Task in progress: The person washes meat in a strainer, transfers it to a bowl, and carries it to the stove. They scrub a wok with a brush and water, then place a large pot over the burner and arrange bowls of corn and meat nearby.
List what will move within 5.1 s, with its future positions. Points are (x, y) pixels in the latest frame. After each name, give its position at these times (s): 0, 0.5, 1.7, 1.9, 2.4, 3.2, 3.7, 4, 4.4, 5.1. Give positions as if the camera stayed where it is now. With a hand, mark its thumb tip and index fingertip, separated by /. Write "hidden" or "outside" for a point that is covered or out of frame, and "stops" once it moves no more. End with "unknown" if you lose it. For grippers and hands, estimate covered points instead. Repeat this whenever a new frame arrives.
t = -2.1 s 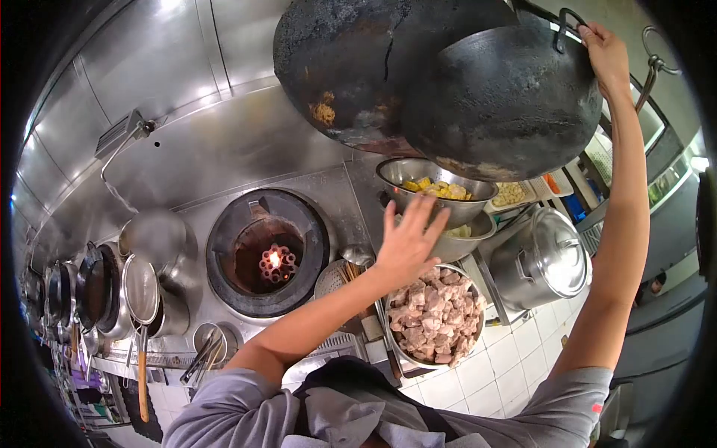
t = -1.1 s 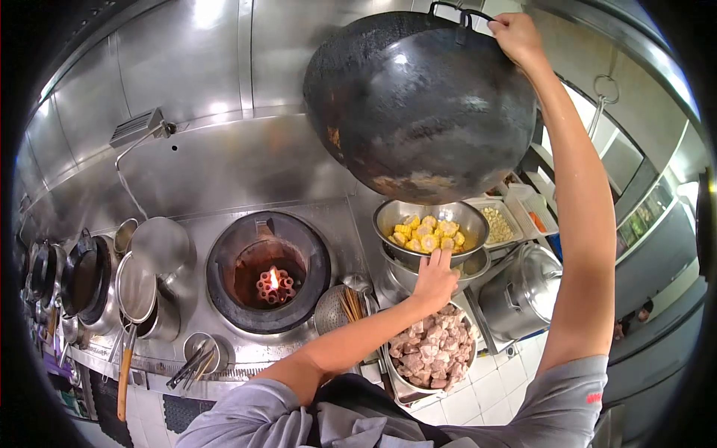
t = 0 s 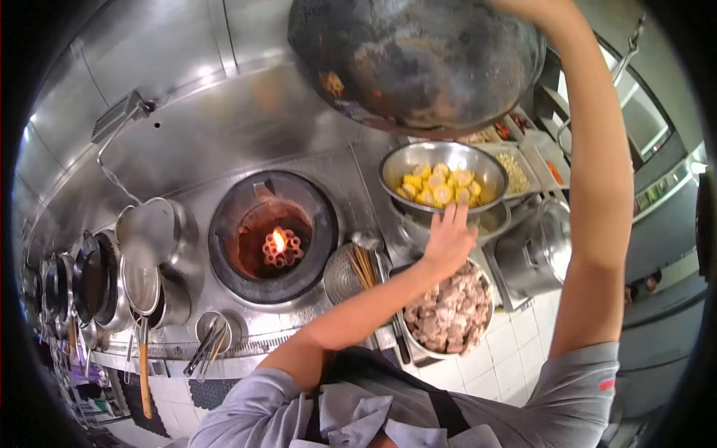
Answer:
black wok: (423, 54) (419, 79) stops
steel colander of corn: (443, 179) (441, 180) (447, 195) (446, 197) (450, 212) (450, 201) stops
steel colander of pale vegetables: (482, 224) (474, 230) (445, 241) (442, 245) (446, 238) (439, 217) stops
left hand: (472, 246)/(468, 236) (464, 246)/(469, 230) (453, 253)/(457, 246) (442, 246)/(448, 242) (441, 259)/(448, 242) (352, 388)/(350, 376) (422, 377)/(425, 370) (508, 367)/(509, 360) (539, 302)/(529, 293) (546, 238)/(521, 240)
right hand: outside (500, 214)/(495, 219) (464, 237)/(450, 231) (467, 229)/(453, 222) (469, 244)/(459, 240) (484, 380)/(489, 371) (524, 360)/(524, 353) (599, 291)/(594, 288) (599, 263)/(590, 263) (572, 231)/(572, 224)

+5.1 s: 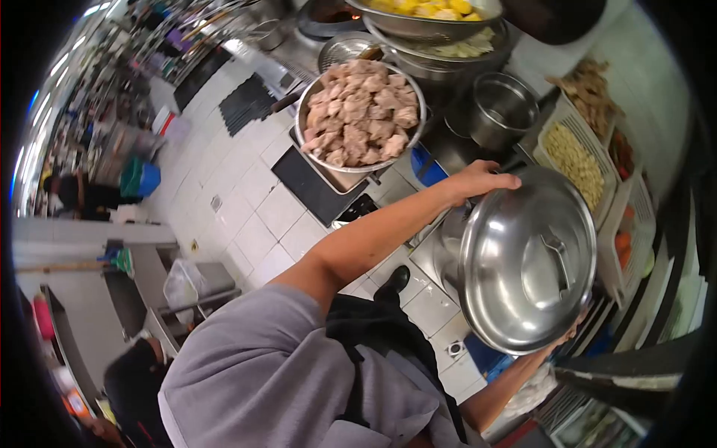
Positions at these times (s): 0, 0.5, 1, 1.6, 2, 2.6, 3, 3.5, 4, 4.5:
large steel stockpot: (493, 258) (489, 275) (352, 272) (203, 175) (196, 107) (259, 30) (308, 0) outside outside (342, 1)
steel pot lid: (530, 260) (523, 276) (328, 285) (164, 176) (166, 96) (233, 10) outside outside outside outside
left hand: (516, 182)/(497, 173) (482, 192)/(474, 179) (193, 208)/(230, 197) (120, 166)/(135, 164) (121, 105)/(134, 102) (195, 5)/(208, 8) outside outside stops
right hand: (564, 305)/(575, 298) (570, 326)/(576, 317) (473, 364)/(478, 348) (228, 155)/(222, 154) (228, 60)/(221, 69) outside outside outside outside outside

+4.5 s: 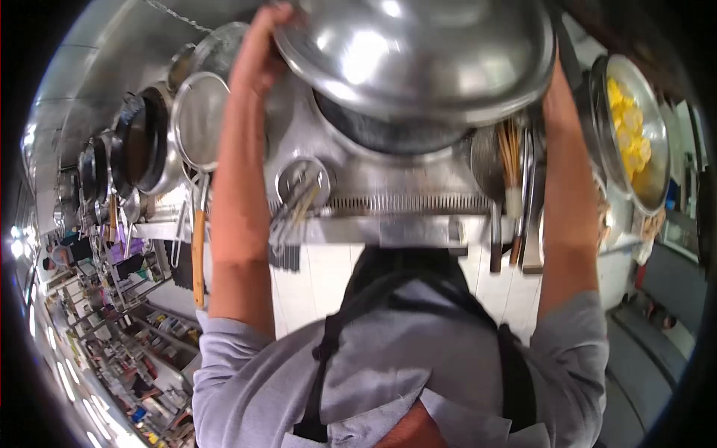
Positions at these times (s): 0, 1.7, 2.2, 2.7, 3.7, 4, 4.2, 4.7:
steel pot lid: (414, 45) outside stops

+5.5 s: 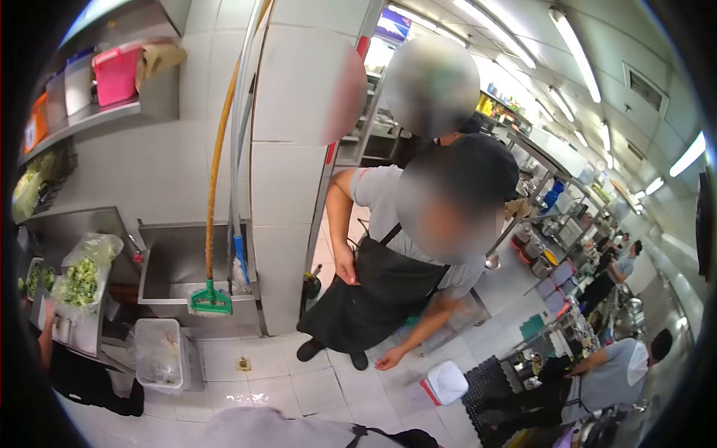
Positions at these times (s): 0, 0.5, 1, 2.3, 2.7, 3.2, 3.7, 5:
left hand: (284, 421)/(277, 418) (349, 378)/(346, 379) outside/(296, 447) unknown
right hand: (428, 445)/(431, 442) outside outside unknown

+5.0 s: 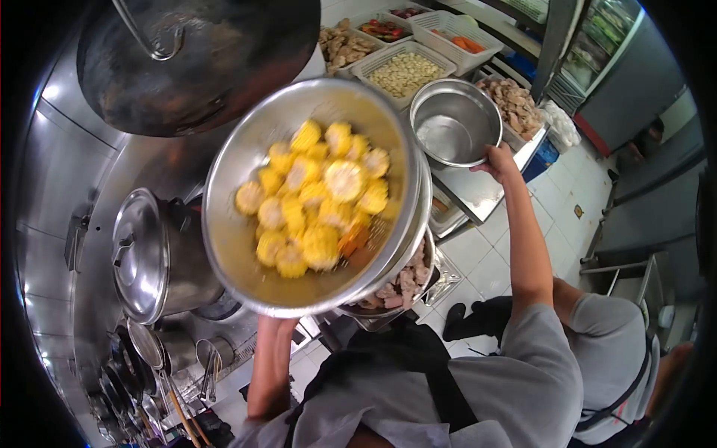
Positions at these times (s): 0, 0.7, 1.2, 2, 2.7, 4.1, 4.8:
steel colander of corn: (311, 196) (494, 108) (493, 111) (493, 111) (493, 111) hidden hidden
steel colander of pale vegetables: (412, 230) (495, 165) stops
steel pot lid: (139, 255) (139, 255) (139, 255) (139, 255) (145, 260) (506, 110) (500, 109)
small steel pot: (455, 123) (466, 171) stops
steel bowl of meat chunks: (398, 282) (398, 282) (398, 282) (340, 235) (352, 230) stops
left hand: (272, 271)/(284, 258) (469, 147)/(465, 135) (381, 190)/(376, 171) (317, 298)/(304, 279) (119, 255)/(115, 246) (514, 88)/(507, 82) (506, 95)/(508, 67)
right hand: (481, 149)/(476, 142) (529, 158)/(524, 154) (510, 209)/(502, 217) (415, 256)/(391, 279) (430, 358)/(434, 361) (453, 390)/(451, 390) (472, 339)/(470, 339)

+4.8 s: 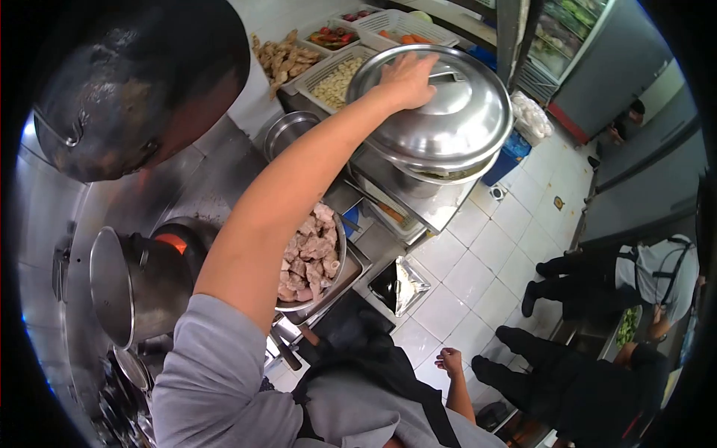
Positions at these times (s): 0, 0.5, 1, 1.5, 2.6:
left hand: (431, 88)/(433, 56) (256, 209)/(231, 174) (262, 293)/(230, 247) (269, 282)/(258, 233) (277, 269)/(270, 238)
right hand: (441, 350)/(439, 350) (412, 284)/(415, 273) (302, 251)/(300, 215) (282, 280)/(264, 235) (283, 275)/(271, 228)

